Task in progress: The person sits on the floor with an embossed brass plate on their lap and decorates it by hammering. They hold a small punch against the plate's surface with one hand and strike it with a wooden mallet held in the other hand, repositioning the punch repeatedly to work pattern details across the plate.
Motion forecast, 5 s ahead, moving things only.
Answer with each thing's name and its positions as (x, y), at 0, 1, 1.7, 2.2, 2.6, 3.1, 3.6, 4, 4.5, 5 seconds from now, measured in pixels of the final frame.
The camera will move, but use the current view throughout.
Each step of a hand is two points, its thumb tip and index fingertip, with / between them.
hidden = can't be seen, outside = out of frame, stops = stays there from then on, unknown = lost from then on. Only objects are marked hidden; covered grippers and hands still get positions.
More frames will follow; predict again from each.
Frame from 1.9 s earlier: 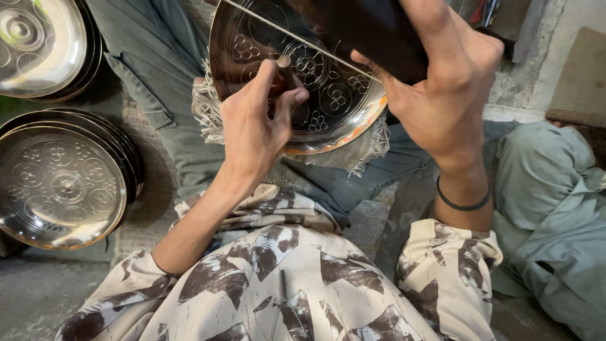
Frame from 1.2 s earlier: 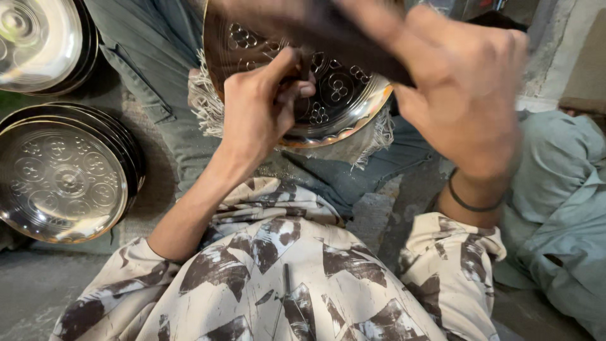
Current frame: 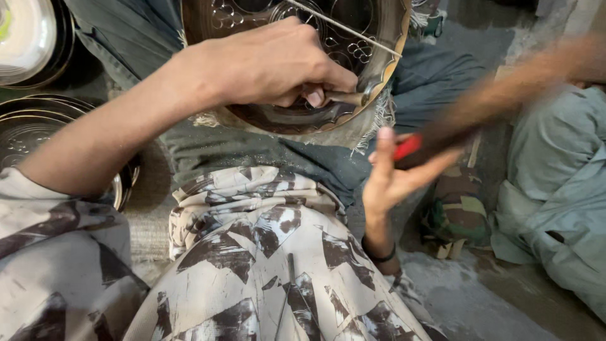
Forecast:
wooden mallet with red tape: (497, 99) (525, 70) (438, 16) (303, 26) (418, 29) (373, 70) (388, 110) (442, 90) (443, 25) (311, 17)
small metal punch: (345, 98) (292, 55) (289, 49) (295, 61) (322, 53) (338, 83) (341, 105) (322, 52) (314, 52) (295, 56)
left hand: (316, 93)/(334, 87) (295, 72)/(291, 49) (293, 66)/(287, 37) (292, 72)/(298, 47) (285, 85)/(314, 58) (305, 93)/(347, 72) (315, 107)/(343, 99) (289, 68)/(330, 45) (274, 90)/(308, 48) (284, 83)/(297, 50)
right hand: (393, 128)/(473, 123) (438, 98)/(537, 87) (408, 41)/outside (397, 54)/outside (403, 68)/outside (388, 114)/(422, 82) (372, 135)/(411, 118) (386, 132)/(445, 120) (412, 46)/(476, 9) (363, 45)/outside

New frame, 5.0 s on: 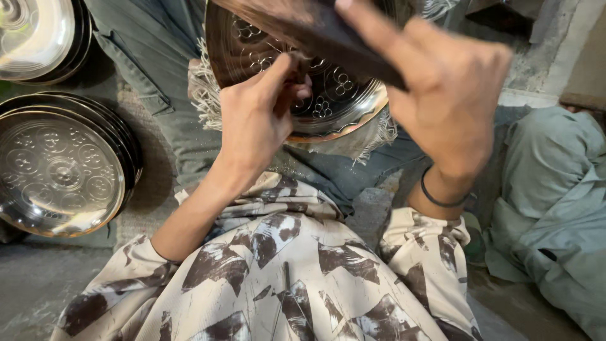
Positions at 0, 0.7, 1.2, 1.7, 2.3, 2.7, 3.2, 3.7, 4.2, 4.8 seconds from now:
wooden mallet with red tape: (317, 30) (370, 56) (460, 90) (445, 100) (398, 99) (386, 80) (370, 46) (342, 17) (306, 9) (301, 49)
small metal punch: (299, 66) (259, 39) (359, 85) (360, 103) (361, 103) (352, 92) (340, 65) (323, 49) (300, 47) (270, 73)
left hand: (287, 92)/(302, 61) (277, 59)/(274, 37) (321, 89)/(353, 76) (335, 99)/(344, 87) (337, 102)/(350, 92) (327, 87)/(373, 81) (291, 84)/(342, 48) (300, 69)/(315, 48) (288, 65)/(298, 45) (279, 69)/(284, 53)
right hand: (365, 60)/outside (385, 96)/(449, 40) (384, 135)/(436, 119) (380, 146)/(447, 132) (379, 140)/(439, 126) (385, 137)/(433, 112) (387, 103)/(410, 76) (389, 68)/(392, 14) (367, 59)/(341, 0) (382, 71)/(369, 23)

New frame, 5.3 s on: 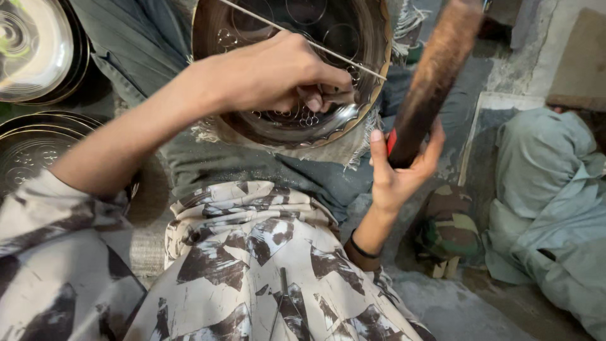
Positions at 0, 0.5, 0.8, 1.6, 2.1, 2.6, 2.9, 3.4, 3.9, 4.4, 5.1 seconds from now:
wooden mallet with red tape: (436, 78) (439, 125) (423, 137) (426, 58) (415, 43) (419, 29) (357, 81) (446, 48) (440, 74) (447, 77) (444, 103)
small metal punch: (339, 98) (336, 119) (339, 115) hidden hidden hidden outside (270, 9) (318, 47) (348, 105) (348, 116)
dark embossed brass plate: (292, 52) (292, 52) (292, 52) (301, 60) (305, 64) stops
white string: (308, 41) (308, 41) (308, 41) hidden hidden hidden (287, 44) (306, 36) (353, 42) stops
left hand: (306, 104)/(340, 93) (318, 115)/(355, 112) (319, 115)/(348, 107) unknown
right hand: (376, 135)/(427, 112) (386, 146)/(439, 148) (369, 152)/(421, 144) (371, 109)/(404, 98) (380, 87)/(429, 70) (387, 84)/(479, 41) (354, 129)/(433, 87) (396, 96)/(479, 79) (381, 129)/(434, 113) (389, 128)/(444, 114) (377, 143)/(428, 129)

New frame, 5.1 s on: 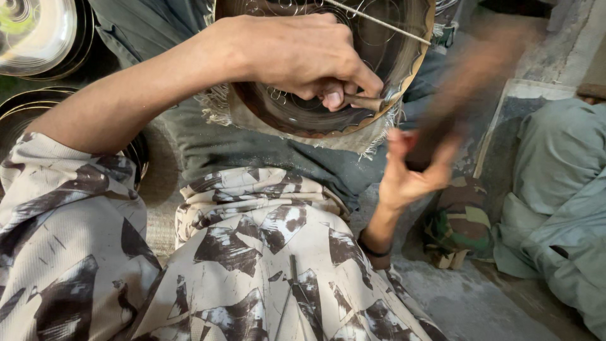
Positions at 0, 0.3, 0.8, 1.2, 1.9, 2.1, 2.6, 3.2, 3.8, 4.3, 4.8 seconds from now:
wooden mallet with red tape: (464, 90) (403, 75) (424, 30) (397, 30) (485, 42) (487, 47) (363, 41) (492, 68) (465, 73) (448, 106) (452, 124)
small metal punch: (362, 101) (354, 89) (331, 56) (305, 56) (299, 56) (301, 59) (310, 58) (348, 68) (353, 81) (371, 76) (358, 118)
left hand: (337, 111)/(353, 98) (324, 94)/(351, 84) (309, 79)/(320, 55) (301, 72)/(300, 57) (302, 74)/(293, 62) (302, 74)/(293, 64) (309, 72)/(310, 57) (302, 94)/(330, 70) (312, 97)/(337, 76) (322, 101)/(350, 87) (331, 121)/(357, 111)
right hand: (389, 130)/(445, 118) (389, 123)/(432, 100) (415, 64)/(405, 15) (433, 56)/(412, 9) (408, 64)/(419, 9) (418, 63)/(416, 5) (430, 78)/(370, 35) (438, 120)/(578, 89) (415, 125)/(455, 100) (380, 154)/(449, 139) (368, 166)/(435, 156)

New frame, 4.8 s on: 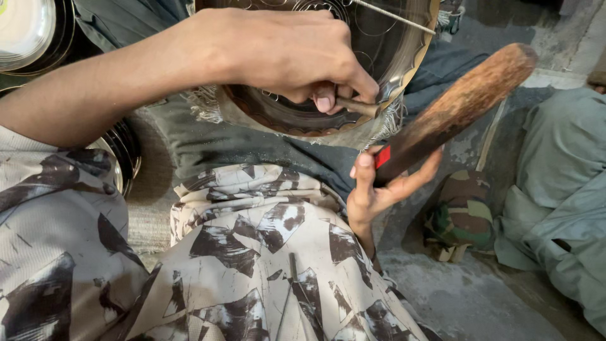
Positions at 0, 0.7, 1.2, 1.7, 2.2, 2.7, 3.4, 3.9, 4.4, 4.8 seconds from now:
wooden mallet with red tape: (454, 112) (399, 113) (459, 80) (398, 36) (380, 19) (320, 36) (462, 55) (490, 55) (529, 69) (524, 98)
small metal punch: (358, 107) (352, 111) (352, 90) (331, 51) (282, 46) (275, 63) (346, 50) (346, 58) (360, 70) (362, 85)
left hand: (331, 110)/(357, 99) (326, 106)/(361, 107) (321, 92)/(357, 81) (287, 86)/(320, 48) (278, 70)/(284, 40) (287, 73)/(274, 53) (312, 72)/(318, 56) (323, 80)/(324, 62) (316, 91)/(356, 62) (317, 90)/(359, 74)
right hand: (368, 155)/(437, 145) (368, 147)/(424, 134) (389, 123)/(446, 98) (414, 71)/(433, 14) (403, 52)/outside (435, 76)/(373, 3) (418, 103)/(500, 54) (425, 71)/(500, 20) (423, 107)/(522, 63) (410, 135)/(444, 110)

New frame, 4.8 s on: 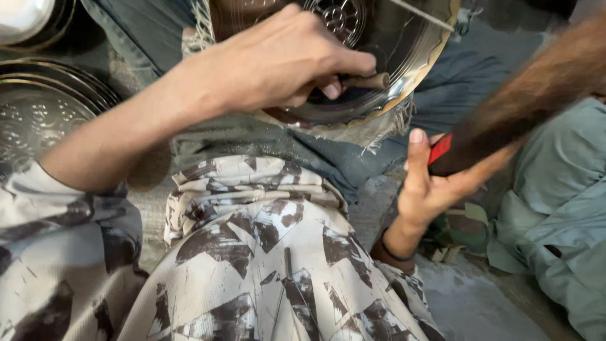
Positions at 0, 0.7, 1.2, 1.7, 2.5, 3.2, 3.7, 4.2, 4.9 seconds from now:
wooden mallet with red tape: (526, 104) (389, 104) (417, 101) (387, 104) (376, 92) (390, 26) outside (448, 42) (452, 124)
small metal punch: (365, 81) (354, 97) (352, 99) (351, 103) (343, 94) (336, 45) (319, 24) (352, 29) (365, 99)
left hand: (320, 84)/(363, 70) (334, 98)/(371, 95) (332, 102)/(356, 94) (328, 101)/(350, 93) (321, 91)/(365, 89) (302, 62)/(329, 42) (283, 61)/(310, 28) (330, 54)/(353, 24) (342, 96)/(364, 89)
right hand: (410, 135)/(445, 111) (368, 140)/(410, 123) (364, 146)/(452, 150) (357, 141)/(408, 134) (361, 138)/(401, 119) (394, 92)/(417, 43) (391, 39)/outside (395, 91)/(470, 63) (391, 130)/(448, 134)

